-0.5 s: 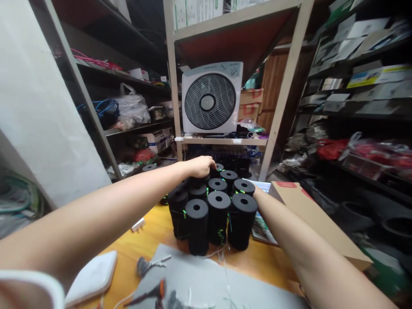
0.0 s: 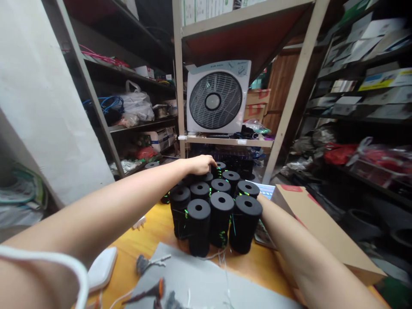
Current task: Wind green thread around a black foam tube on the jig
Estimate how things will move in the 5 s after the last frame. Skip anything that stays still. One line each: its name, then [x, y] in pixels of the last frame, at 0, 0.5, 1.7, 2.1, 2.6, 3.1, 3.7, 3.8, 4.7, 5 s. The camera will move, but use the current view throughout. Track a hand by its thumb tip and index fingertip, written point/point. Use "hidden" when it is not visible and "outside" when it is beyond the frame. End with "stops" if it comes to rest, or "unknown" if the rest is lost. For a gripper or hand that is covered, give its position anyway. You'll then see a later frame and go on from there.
black foam tube with green thread: [220, 169] [228, 159] outside outside hidden hidden hidden hidden hidden hidden
left hand: [216, 172]/[218, 169] [223, 158]/[226, 155] unknown

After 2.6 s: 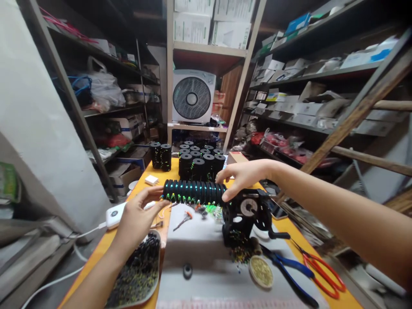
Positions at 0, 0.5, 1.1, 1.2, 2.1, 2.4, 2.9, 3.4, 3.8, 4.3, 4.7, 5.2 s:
left hand: [169, 200]/[164, 191] [170, 208]/[167, 195] [173, 181]/[171, 182] [173, 185]/[172, 182] [178, 188]/[176, 183] [177, 192]/[176, 184] [176, 193]/[176, 184] [180, 197]/[179, 183] [181, 195]/[181, 184] [187, 195]/[185, 182] [185, 202]/[184, 186] [190, 206]/[185, 189]
right hand: [225, 197]/[221, 191] [227, 204]/[218, 188] [226, 183]/[216, 166] [217, 168]/[210, 151] [180, 198]/[181, 184] [179, 191]/[180, 187] [180, 186]/[181, 189] [179, 187]/[191, 193] [178, 179]/[193, 195] [181, 187]/[199, 196] [182, 183]/[198, 194] [182, 181]/[193, 192]

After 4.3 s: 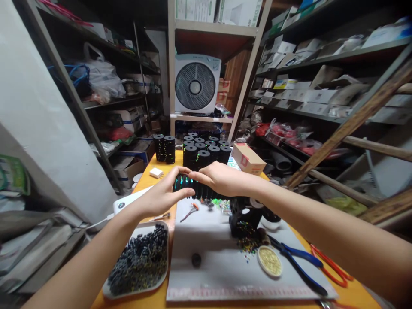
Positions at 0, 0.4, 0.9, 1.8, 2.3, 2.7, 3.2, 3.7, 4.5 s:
left hand: [195, 187]/[192, 174] [193, 194]/[191, 178] [198, 198]/[193, 181] [202, 188]/[199, 177] [204, 194]/[203, 176] [203, 195]/[199, 178] [205, 195]/[203, 176] [210, 187]/[205, 175] [208, 188]/[204, 176]
right hand: [189, 179]/[206, 188] [190, 175]/[205, 186] [190, 173]/[201, 184] [204, 200]/[202, 180] [207, 181]/[201, 165] [206, 183]/[198, 171] [211, 181]/[201, 171] [219, 179]/[213, 178] [213, 166]/[213, 171]

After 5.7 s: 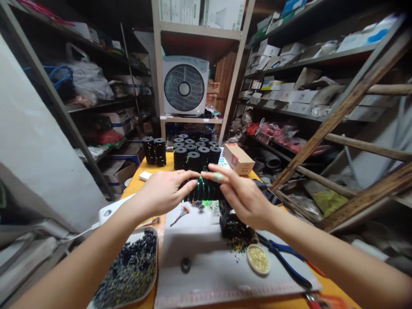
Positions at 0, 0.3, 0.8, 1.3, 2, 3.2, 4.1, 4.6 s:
black foam tube with green thread: [196, 189] [198, 186] [199, 187] [198, 186] [203, 186] [206, 187] [207, 189] [201, 187]
left hand: [197, 182]/[199, 177] [208, 190]/[199, 178] [208, 195]/[201, 178] [211, 194]/[202, 178] [220, 192]/[208, 177] [219, 196]/[211, 179] [206, 181]/[201, 184] [197, 178]/[200, 180]
right hand: [223, 185]/[208, 168] [216, 193]/[210, 172] [207, 178]/[204, 179] [215, 187]/[208, 178] [223, 184]/[215, 173] [220, 181]/[218, 184] [214, 190]/[207, 180] [201, 193]/[198, 183]

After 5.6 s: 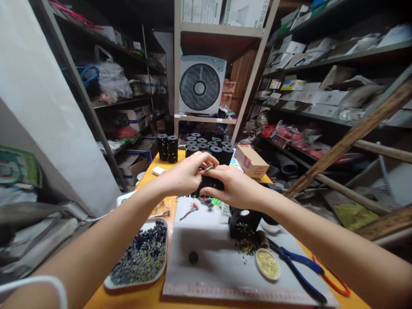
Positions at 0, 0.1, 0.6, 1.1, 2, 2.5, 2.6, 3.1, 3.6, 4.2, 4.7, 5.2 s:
black foam tube with green thread: [203, 183] [203, 183] [215, 185] stops
left hand: [202, 175]/[217, 168] [200, 174]/[216, 166] [234, 194]/[229, 173] [232, 192]/[228, 177] [235, 193]/[229, 176] [231, 193]/[229, 175] [232, 193]/[230, 176] [235, 193]/[230, 176] [233, 193]/[229, 176] [231, 192]/[232, 175] [234, 191]/[231, 174] [235, 191]/[230, 174]
right hand: [202, 192]/[198, 178] [201, 191]/[198, 178] [239, 186]/[231, 175] [233, 199]/[230, 180] [235, 193]/[230, 177] [233, 178]/[228, 178] [232, 176]/[227, 177] [234, 190]/[231, 179] [243, 190]/[247, 197] [254, 203]/[246, 213] [249, 223]/[240, 224] [250, 219]/[236, 209]

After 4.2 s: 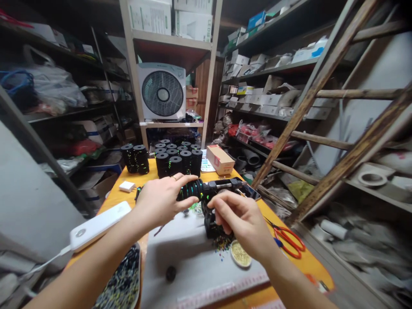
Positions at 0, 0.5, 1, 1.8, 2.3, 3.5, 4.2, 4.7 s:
black foam tube with green thread: [182, 191] [182, 190] [182, 189] [182, 190] [181, 190] [182, 191] [169, 197] [162, 194]
left hand: [197, 196]/[197, 179] [198, 194]/[196, 178] [199, 194]/[195, 178] [198, 194]/[194, 181] [198, 194]/[194, 178] [202, 195]/[194, 181] [103, 160]/[123, 154] [101, 164]/[106, 159]
right hand: [213, 204]/[209, 215] [215, 223]/[208, 226] [216, 219]/[204, 212] [214, 206]/[217, 216] [208, 204]/[204, 208] [215, 224]/[208, 222] [162, 190]/[159, 173] [131, 213]/[135, 196]

